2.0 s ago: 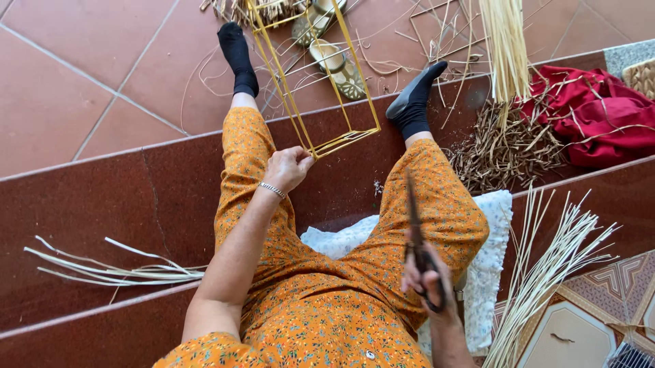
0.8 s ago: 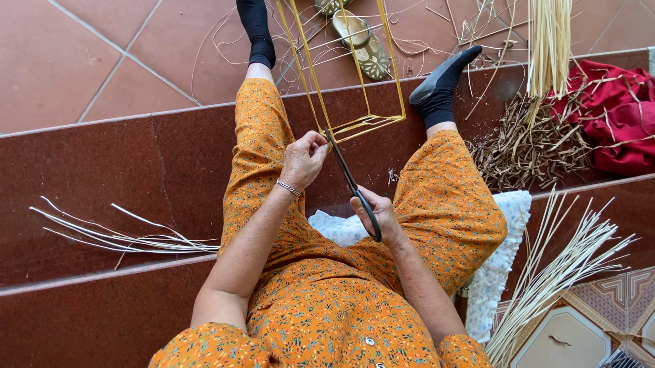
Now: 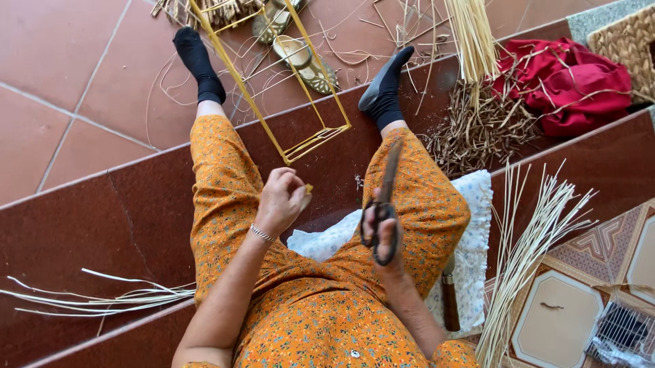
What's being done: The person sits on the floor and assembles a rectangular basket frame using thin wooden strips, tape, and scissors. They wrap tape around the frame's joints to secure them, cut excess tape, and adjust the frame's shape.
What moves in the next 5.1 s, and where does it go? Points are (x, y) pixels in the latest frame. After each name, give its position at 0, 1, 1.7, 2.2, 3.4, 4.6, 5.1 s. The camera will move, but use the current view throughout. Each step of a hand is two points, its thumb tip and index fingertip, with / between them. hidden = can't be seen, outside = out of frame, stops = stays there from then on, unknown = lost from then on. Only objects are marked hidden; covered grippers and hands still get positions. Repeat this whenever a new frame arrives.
yellow rectangular basket frame: (274, 74) (274, 74) (274, 83) (292, 70) (320, 128) (322, 123) (322, 123)
roll of yellow tape: (304, 191) (281, 190) (272, 211) (261, 205) (270, 195) (286, 176) (268, 169)
black-handled scissors: (384, 208) (463, 274) stops
left hand: (302, 185)/(298, 185) (278, 171)/(277, 173) (268, 191)/(269, 193) (252, 194)/(252, 195) (264, 185)/(266, 181) (272, 185)/(277, 182) (300, 146)/(262, 145)
right hand: (393, 223)/(375, 192) (471, 278)/(487, 271) (287, 168)/(288, 165) (354, 130)/(346, 127) (306, 221)/(315, 205) (335, 155)/(340, 160) (359, 130)/(362, 132)

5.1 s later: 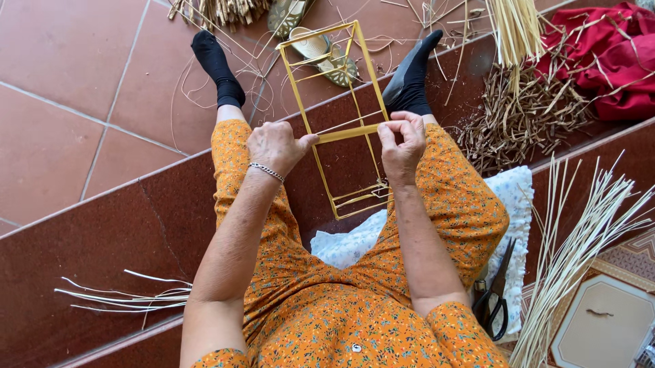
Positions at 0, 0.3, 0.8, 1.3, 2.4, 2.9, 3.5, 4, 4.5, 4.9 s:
yellow rectangular basket frame: (343, 121) (343, 121) (343, 121) (343, 121) (337, 119) (333, 119) (329, 124) (321, 129) (325, 133) (336, 128)
roll of yellow tape: (287, 165) (278, 161) (265, 154) hidden hidden (262, 155) (278, 162) (292, 168) (298, 167) (307, 155)
left hand: (320, 140)/(283, 140) (326, 132)/(295, 132) (329, 134)/(300, 140) (316, 135)/(296, 141) (308, 139)/(304, 139) (314, 129)/(309, 134) (318, 146)/(308, 131) (289, 150)/(289, 144) (299, 148)/(297, 147) (311, 146)/(304, 146)
right hand: (381, 124)/(384, 126) (385, 106)/(385, 107) (385, 104)/(386, 106) (383, 106)/(394, 106) (371, 113)/(371, 108) (372, 103)/(372, 110) (319, 142)/(310, 137) (306, 147)/(306, 143) (314, 148)/(318, 148) (307, 142)/(318, 143)

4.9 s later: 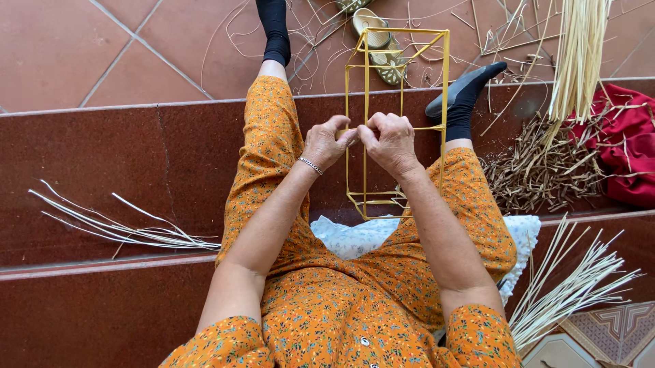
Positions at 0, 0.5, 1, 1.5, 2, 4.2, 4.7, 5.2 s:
yellow rectangular basket frame: (397, 123) (348, 120) (357, 120) (363, 124) (364, 124) (365, 152) (376, 163) (374, 157)
roll of yellow tape: (357, 140) (375, 128) (361, 133) (300, 143) hidden hidden (311, 147) (346, 120)
left hand: (357, 133)/(348, 130) (362, 121)/(365, 127) (358, 123)/(358, 130) (328, 133)/(297, 127) (323, 130)/(294, 123) (324, 127)/(324, 121) (319, 126)/(314, 122) (336, 116)/(328, 128)
right hand: (360, 128)/(371, 133) (401, 122)/(397, 124) (409, 126)/(408, 126) (415, 126)/(414, 126) (417, 126)/(417, 126) unknown

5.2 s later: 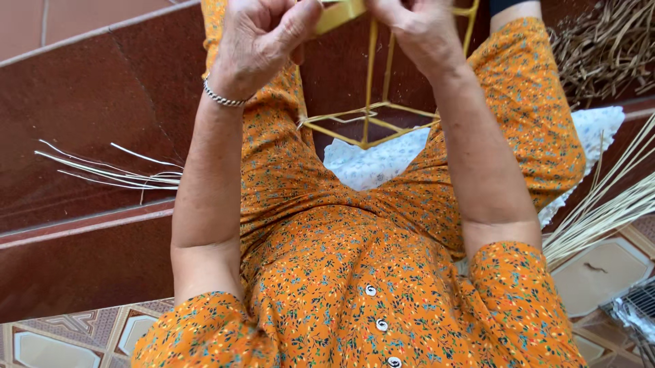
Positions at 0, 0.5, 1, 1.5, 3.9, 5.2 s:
yellow rectangular basket frame: (381, 66) (399, 37) (401, 30) (405, 26) (415, 57) (385, 11)
roll of yellow tape: (333, 14) (425, 44) hidden hidden (298, 38) hidden
left hand: (316, 9)/(309, 32) (437, 46)/(442, 38) (369, 8)/(342, 2) (355, 6)/outside (359, 19)/(367, 14) (361, 49)/(352, 44)
right hand: outside (456, 29)/(452, 33) (456, 25)/(452, 31) (461, 22)/(462, 23) (625, 66)/(639, 56) outside

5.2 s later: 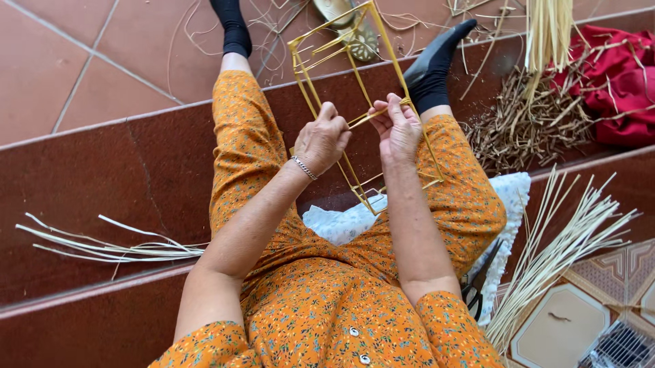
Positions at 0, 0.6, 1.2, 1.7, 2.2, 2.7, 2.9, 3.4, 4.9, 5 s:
yellow rectangular basket frame: (363, 110) (366, 113) (374, 112) (362, 116) (378, 111) (373, 107) (374, 106) (369, 108) (381, 105) (381, 105)
roll of yellow tape: hidden hidden hidden hidden hidden hidden (333, 150) hidden (346, 168) (354, 173)
black-handled scissors: (478, 283) (478, 283) (478, 283) (481, 284) (483, 285) (512, 275) (436, 234) (377, 178) (390, 198) (437, 205)
left hand: (349, 135)/(342, 132) (351, 138)/(342, 140) (349, 145)/(342, 145) (345, 140)/(328, 144) (337, 137)/(330, 116) (342, 132)/(335, 131) (340, 134)/(334, 133) (342, 136)/(338, 136) (348, 153)/(349, 151) (356, 158)/(355, 156)
right hand: (394, 100)/(391, 99) (405, 102)/(389, 100) (360, 125)/(354, 125) (517, 229)/(509, 227) (468, 303)/(493, 296) (505, 290)/(503, 263) (461, 254)/(425, 220) (387, 180)/(388, 198) (407, 213)/(394, 179) (461, 215)/(431, 197)

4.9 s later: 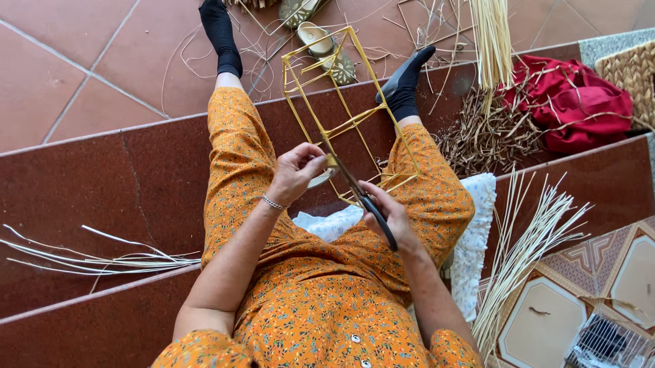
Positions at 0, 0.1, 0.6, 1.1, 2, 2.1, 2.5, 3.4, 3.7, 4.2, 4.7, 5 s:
yellow rectangular basket frame: (348, 118) (348, 118) (348, 118) (348, 118) (348, 118) (348, 118) (348, 118) (348, 118) (355, 90) (353, 88) (345, 95) (345, 97)
roll of yellow tape: (321, 172) (328, 176) (350, 184) (372, 228) (420, 224) (422, 230) (444, 235) (502, 237) (492, 241) stops
black-handled scissors: (363, 198) (406, 203) (469, 256) stops
left hand: (323, 160)/(324, 158) (330, 163)/(330, 162) (344, 161)/(347, 159) (377, 215)/(379, 216) (396, 242)/(401, 231) (395, 246)/(400, 232) (413, 244)/(414, 233) (343, 109)/(342, 102) (332, 103)/(327, 109) (347, 100)/(347, 97) (359, 95)/(359, 106) (358, 99)/(355, 98)
right hand: (378, 209)/(366, 182) (427, 209)/(401, 198) (454, 267)/(480, 259) (407, 235)/(407, 219) (409, 251)/(385, 226) (418, 254)/(397, 220) (450, 264)/(444, 231) (486, 225)/(486, 221) (413, 145)/(414, 137) (405, 140)/(400, 135) (398, 146)/(396, 141) (398, 147)/(395, 141)

